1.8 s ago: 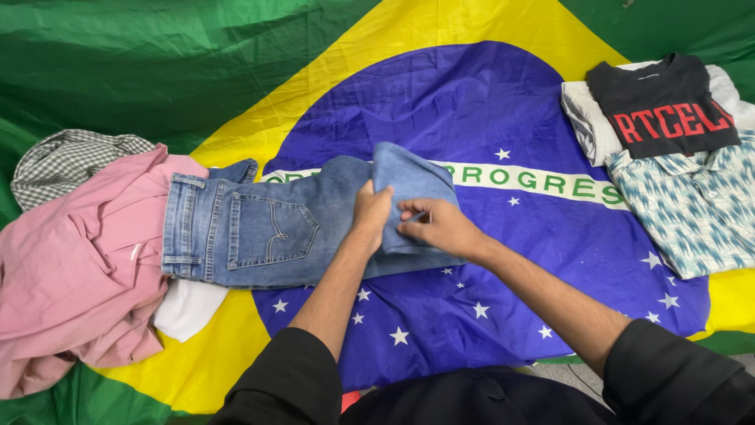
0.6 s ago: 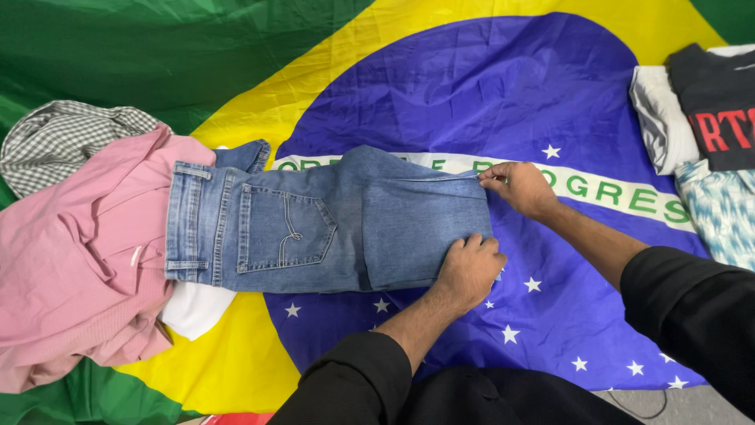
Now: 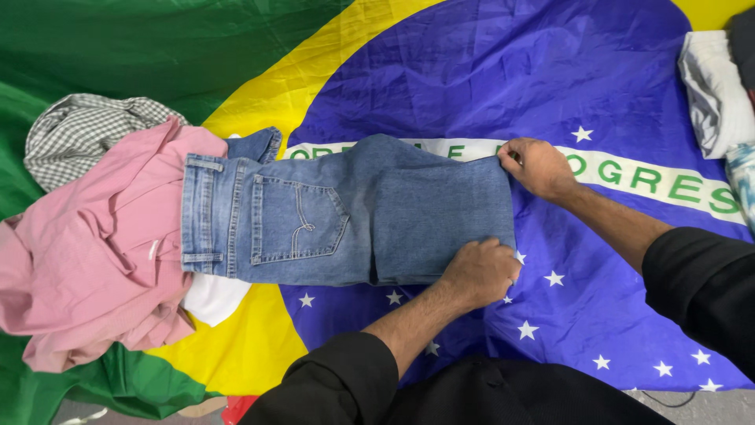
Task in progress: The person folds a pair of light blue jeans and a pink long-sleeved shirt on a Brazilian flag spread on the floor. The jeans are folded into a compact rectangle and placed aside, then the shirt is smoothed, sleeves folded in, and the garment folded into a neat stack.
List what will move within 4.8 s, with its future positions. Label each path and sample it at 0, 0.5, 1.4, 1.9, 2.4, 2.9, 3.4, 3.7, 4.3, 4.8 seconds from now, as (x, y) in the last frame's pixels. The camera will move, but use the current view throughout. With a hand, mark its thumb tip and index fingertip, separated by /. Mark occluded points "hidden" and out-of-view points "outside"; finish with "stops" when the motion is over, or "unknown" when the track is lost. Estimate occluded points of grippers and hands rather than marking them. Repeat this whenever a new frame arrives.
light blue jeans: (350, 216) (342, 219) (358, 214) (538, 171) (519, 192) (476, 193) (455, 201) (438, 203) (418, 212) (423, 216)
left hand: (510, 276)/(506, 282) (369, 220)/(356, 202) (225, 212)/(222, 209) (366, 198)/(360, 192) (555, 209)/(537, 187) (500, 152)/(539, 160) (453, 175)/(442, 172) (386, 193)/(382, 191) (362, 220)/(332, 207) (433, 204)/(416, 172)
right hand: (503, 156)/(508, 154) (482, 209)/(485, 216) (486, 205)/(480, 196) (713, 133)/(703, 121) (684, 159)/(675, 147) (557, 193)/(544, 158) (535, 198)/(550, 179) (518, 198)/(531, 169) (475, 245)/(480, 195) (437, 206)/(441, 164)

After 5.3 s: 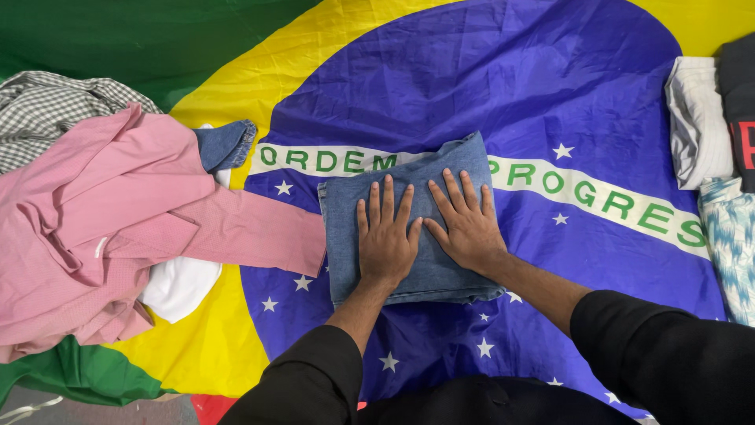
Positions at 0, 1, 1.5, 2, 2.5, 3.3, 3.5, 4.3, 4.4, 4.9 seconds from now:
light blue jeans: (409, 227) (420, 220) (419, 213) (416, 218) (414, 219) (416, 215) (416, 214) (450, 198) (448, 180) (582, 127)
left hand: (420, 220)/(408, 189) (415, 261)/(397, 225) (414, 252)/(397, 216) (413, 255)/(395, 218) (411, 256)/(393, 219) (352, 243)/(349, 253) (359, 242)/(351, 250) (425, 193)/(438, 199) (447, 176)/(457, 194) (466, 206)/(405, 147)
right hand: (426, 225)/(433, 185) (451, 276)/(460, 234) (451, 265)/(460, 224) (451, 268)/(459, 227) (450, 268)/(459, 228) (452, 268)/(461, 227) (452, 267)/(461, 226) (465, 268)/(486, 206) (492, 242)/(507, 192) (691, 127)/(697, 72)

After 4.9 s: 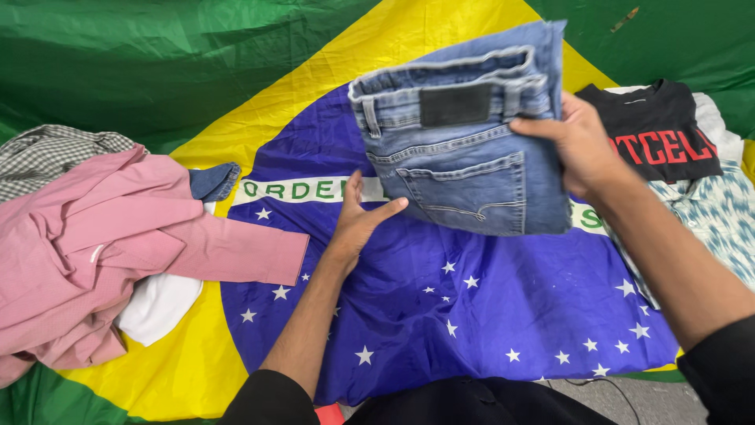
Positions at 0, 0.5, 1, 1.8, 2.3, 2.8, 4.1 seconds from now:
light blue jeans: (462, 136) (493, 237) (469, 249) (468, 249) (464, 244) (466, 254) (461, 239)
left hand: (402, 202)/(359, 172) (436, 233)/(429, 229) (438, 291)/(405, 247) (460, 268)/(436, 232) (453, 266)/(416, 236) (463, 327)/(442, 244) (461, 229)/(450, 201)
right hand: (517, 127)/(515, 99) (518, 180)/(506, 187) (477, 271)/(482, 232) (480, 304)/(477, 261) (486, 303)/(477, 259) (481, 314)/(474, 245) (464, 226)/(465, 197)

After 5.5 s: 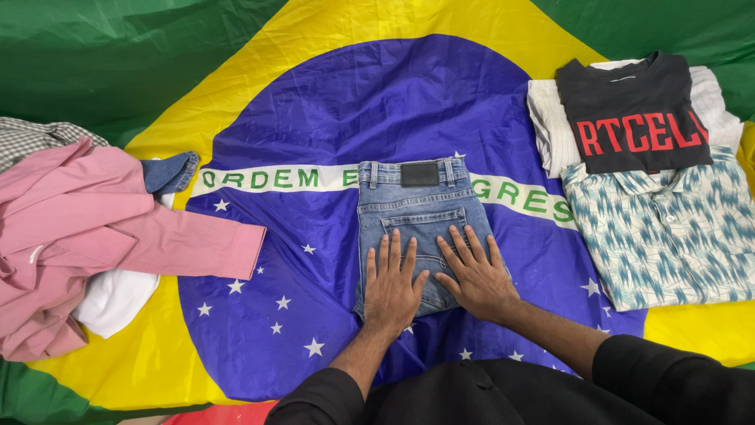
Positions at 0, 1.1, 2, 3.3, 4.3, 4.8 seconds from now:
light blue jeans: (429, 236) (426, 236) (462, 225) (663, 212) (598, 190) (598, 190)
pink long-sleeved shirt: (71, 238) (71, 238) (71, 238) (71, 238) (71, 238) outside
left hand: (427, 272)/(411, 240) (382, 246)/(351, 223) (417, 201)/(416, 206) (586, 255)/(576, 206) (289, 251)/(290, 253) (101, 211)/(107, 220)
right hand: (438, 278)/(442, 240) (470, 239)/(485, 207) (498, 189)/(491, 196) (599, 233)/(618, 194) (387, 256)/(391, 252) (265, 243)/(267, 227)

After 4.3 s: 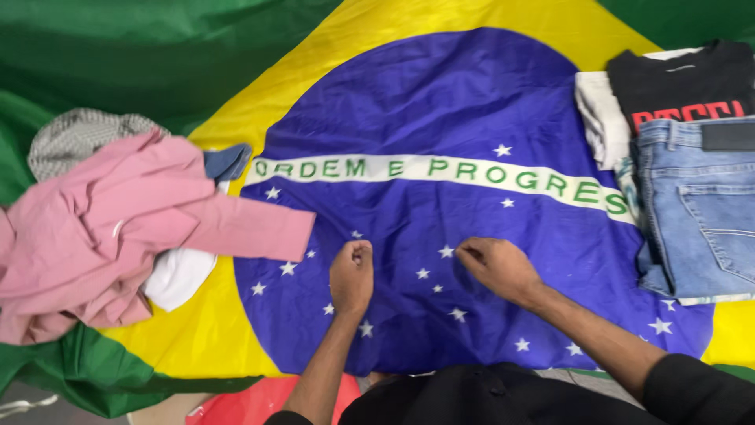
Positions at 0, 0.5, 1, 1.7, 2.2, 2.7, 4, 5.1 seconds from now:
pink long-sleeved shirt: (106, 230) (92, 226) outside (357, 178) (414, 195) (373, 182) (391, 202) (379, 216)
left hand: (366, 245)/(364, 249) (203, 200)/(204, 209) (285, 176)/(287, 174) (281, 150)/(292, 140) (346, 156)/(347, 158) (237, 125)/(245, 119) (399, 166)/(410, 168) (377, 193)/(357, 187)
right hand: (459, 256)/(462, 254) (349, 236)/(349, 222) (265, 140)/(245, 156) (600, 63)/(565, 43) (611, 160)/(606, 166) (553, 99)/(551, 91) (494, 213)/(502, 186) (473, 258)/(495, 260)

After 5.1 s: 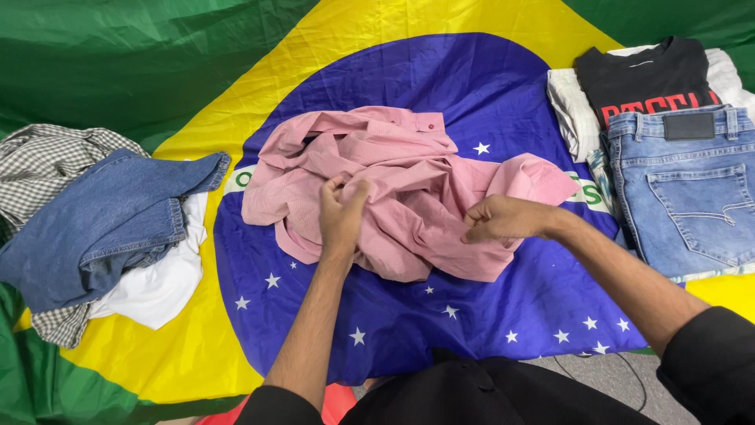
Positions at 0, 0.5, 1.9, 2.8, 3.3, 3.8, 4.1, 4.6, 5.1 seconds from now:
pink long-sleeved shirt: (395, 195) (394, 199) (428, 212) (449, 202) (435, 215) (425, 216) (419, 216) (409, 227) (411, 229)
left hand: (368, 185)/(344, 182) (443, 198)/(444, 199) (406, 136)/(392, 119) (341, 215)/(334, 208) (370, 232)/(355, 210) (341, 183)/(324, 171) (255, 169)/(269, 153) (191, 222)/(208, 213) (373, 255)/(366, 234)
right hand: (467, 240)/(489, 239) (473, 175)/(453, 165) (505, 142)/(499, 141) (634, 104)/(633, 96) (573, 187)/(571, 162) (495, 202)/(503, 196) (529, 225)/(537, 223) (526, 273)/(518, 263) (519, 220)/(539, 184)

